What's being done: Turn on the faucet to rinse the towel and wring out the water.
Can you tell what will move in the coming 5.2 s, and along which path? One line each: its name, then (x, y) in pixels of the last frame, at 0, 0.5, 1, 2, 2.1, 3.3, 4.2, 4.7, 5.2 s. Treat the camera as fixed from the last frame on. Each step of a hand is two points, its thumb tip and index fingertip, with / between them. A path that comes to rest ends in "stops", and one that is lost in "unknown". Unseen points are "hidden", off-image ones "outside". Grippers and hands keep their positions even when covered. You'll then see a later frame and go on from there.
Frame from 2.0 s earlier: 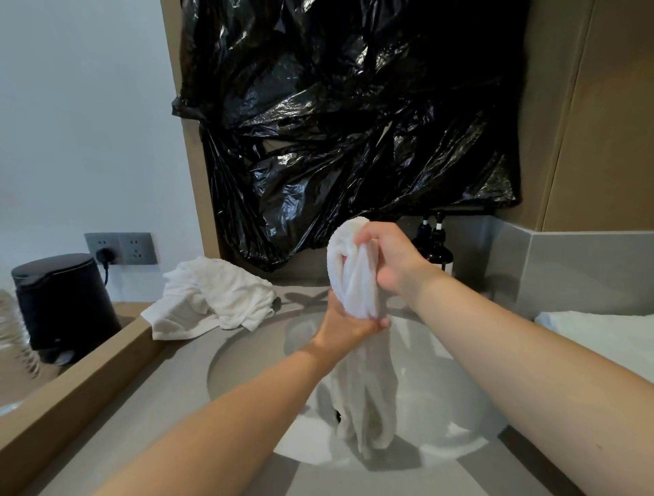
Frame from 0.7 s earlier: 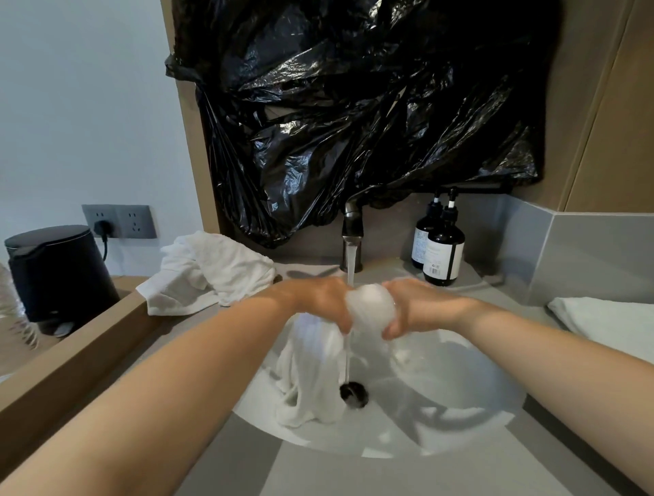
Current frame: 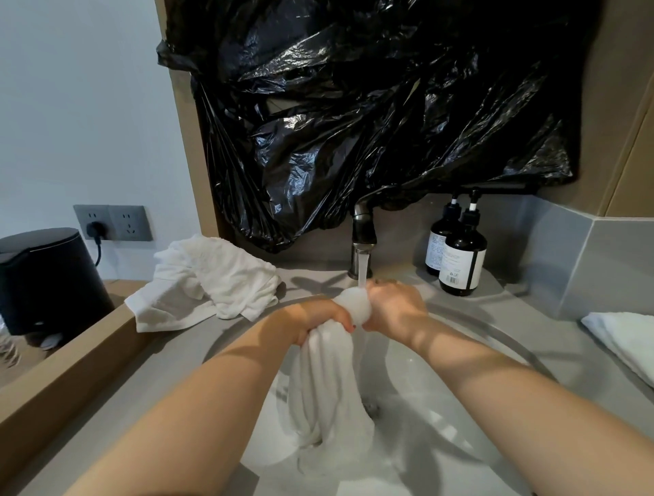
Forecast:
wet white towel: (329, 353) (336, 359) (331, 358) (324, 357) (324, 356) (340, 350) (366, 334) (359, 325) (363, 314)
left hand: (355, 334)/(355, 322) (366, 340)/(360, 326) (353, 341)/(360, 337) (341, 340)/(343, 325) (339, 337)/(344, 321) (363, 328)/(364, 330) (352, 285)/(360, 291) (345, 281)/(347, 292) (349, 285)/(342, 295)
right hand: (363, 318)/(366, 291) (379, 326)/(372, 308) (369, 316)/(368, 300) (365, 343)/(360, 326) (361, 333)/(361, 312) (380, 293)/(377, 293) (369, 286)/(343, 302) (348, 353)/(352, 333) (368, 327)/(370, 314)

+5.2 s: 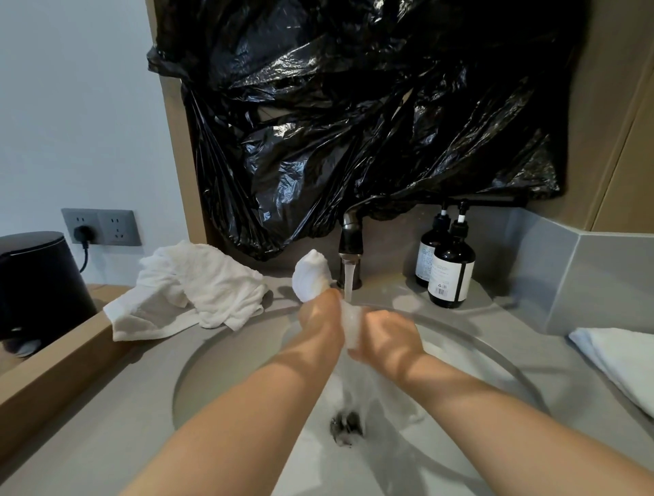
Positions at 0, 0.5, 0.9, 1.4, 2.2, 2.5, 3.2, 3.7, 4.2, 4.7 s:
wet white towel: (350, 325) (350, 315) (351, 336) (361, 336) (343, 322) (351, 318) (350, 310) (348, 310) (348, 317) (352, 317)
left hand: (336, 295)/(330, 305) (354, 275)/(343, 289) (354, 292)/(353, 292) (334, 277)/(349, 280) (328, 278)/(320, 287) (338, 286)/(328, 292) (337, 273)/(319, 286) (350, 278)/(331, 284) (330, 274)/(341, 277) (321, 268)/(332, 269)
right hand: (355, 338)/(357, 325) (342, 333)/(348, 329) (370, 284)/(347, 330) (354, 338)/(350, 343) (341, 356)/(348, 335) (358, 336)/(364, 319) (354, 330)/(361, 316) (334, 341)/(346, 318) (382, 301)/(361, 326) (365, 302)/(343, 326)

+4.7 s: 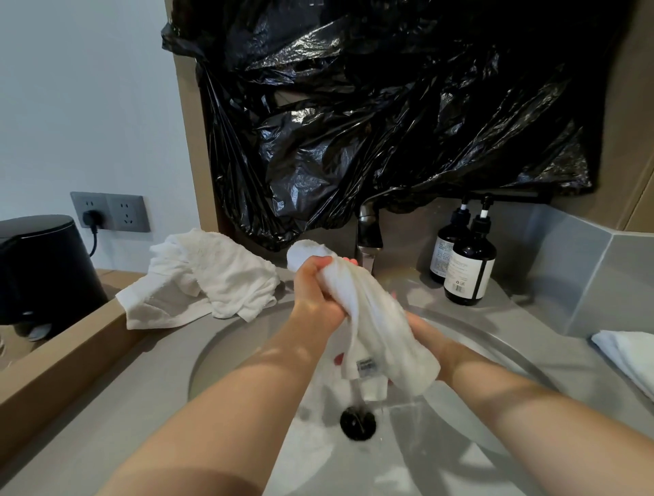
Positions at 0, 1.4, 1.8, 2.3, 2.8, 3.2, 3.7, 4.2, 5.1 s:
wet white towel: (368, 312) (362, 308) (361, 301) (360, 299) (368, 304) (372, 304) (359, 296) (352, 297) (358, 298)
left hand: (338, 261)/(348, 262) (354, 267)/(332, 276) (366, 269)/(373, 274) (360, 267)/(357, 271) (369, 274)/(359, 276) (377, 260)/(347, 280) (353, 265)/(358, 272) (355, 267)/(355, 276) unknown
right hand: (381, 297)/(357, 320) (369, 336)/(369, 322) (368, 360)/(359, 342) (356, 336)/(362, 323) (372, 322)/(372, 305) (367, 339)/(379, 309) (382, 292)/(351, 340) (349, 340)/(352, 342) (359, 329)/(364, 317)

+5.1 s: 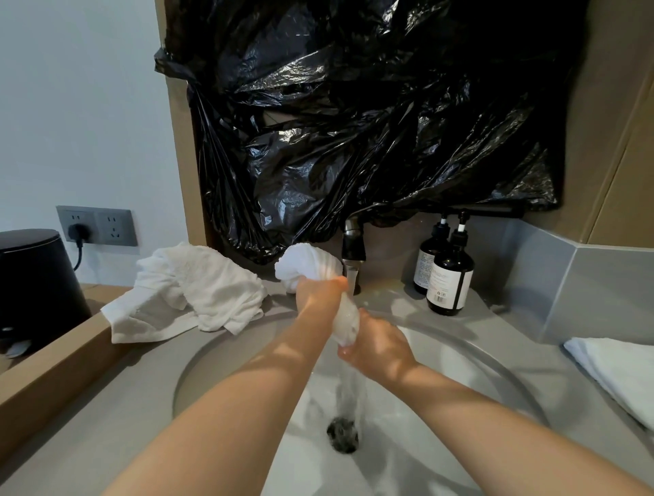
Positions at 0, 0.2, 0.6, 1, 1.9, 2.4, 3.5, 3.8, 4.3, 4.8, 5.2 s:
wet white towel: (343, 310) (346, 319) (340, 308) (354, 322) (386, 350) (368, 342) (324, 361) (320, 332) (324, 313) (318, 318) (316, 336)
right hand: (344, 340)/(349, 328) (337, 356)/(344, 339) (384, 381)/(400, 384) (402, 300)/(394, 302) (368, 363)/(354, 366) (378, 378)/(382, 343) (348, 337)/(358, 311) (351, 303)/(351, 316) (361, 299)/(321, 344) (348, 358)/(351, 322) (374, 330)/(367, 308)

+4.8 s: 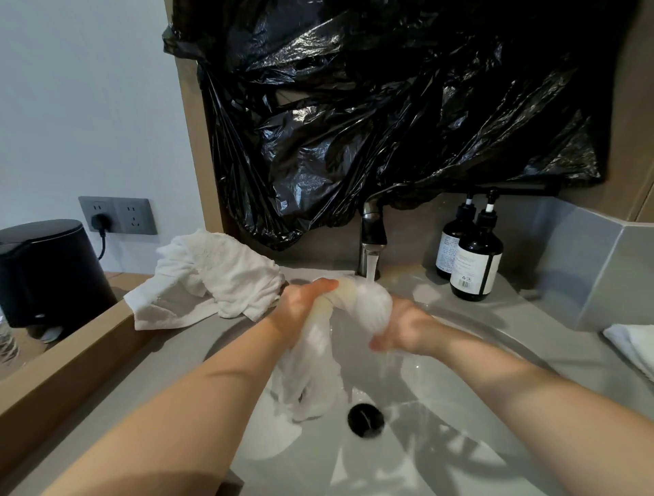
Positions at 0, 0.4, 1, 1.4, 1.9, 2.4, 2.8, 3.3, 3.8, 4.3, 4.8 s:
wet white towel: (337, 305) (336, 323) (333, 299) (330, 296) (336, 291) (331, 289) (343, 301) (346, 325) (351, 321) (359, 319) (370, 303)
left hand: (343, 282)/(339, 294) (342, 290)/(346, 307) (327, 269)/(336, 285) (314, 271)/(326, 283) (322, 276)/(328, 290) (322, 272)/(326, 284) (344, 276)/(341, 299) (353, 279)/(367, 318) (357, 277)/(363, 302) (375, 296)/(376, 304) (375, 323)/(362, 287)
right hand: (368, 345)/(371, 308) (395, 316)/(387, 294) (357, 327)/(366, 310) (367, 326)/(370, 314) (396, 293)/(374, 310) (373, 290)/(342, 322) (380, 328)/(384, 304) (391, 302)/(406, 278) (382, 324)/(402, 305) (386, 322)/(404, 317) (422, 284)/(411, 296)

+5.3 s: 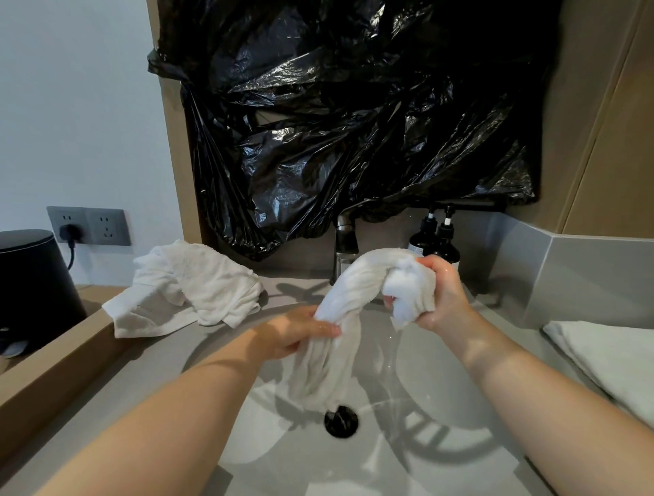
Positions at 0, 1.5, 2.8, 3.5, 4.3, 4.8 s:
wet white towel: (349, 297) (356, 344) (383, 347) (350, 326) (324, 363) (325, 375)
left hand: (342, 340)/(345, 326) (356, 307)/(367, 312) (371, 341)/(371, 326) (339, 355)/(334, 338) (353, 328)/(363, 342) (351, 365)/(358, 340)
right hand: (410, 267)/(392, 270) (393, 284)/(367, 318) (403, 307)/(380, 331) (392, 343)/(381, 318) (359, 314)/(361, 300) (366, 340)/(382, 328)

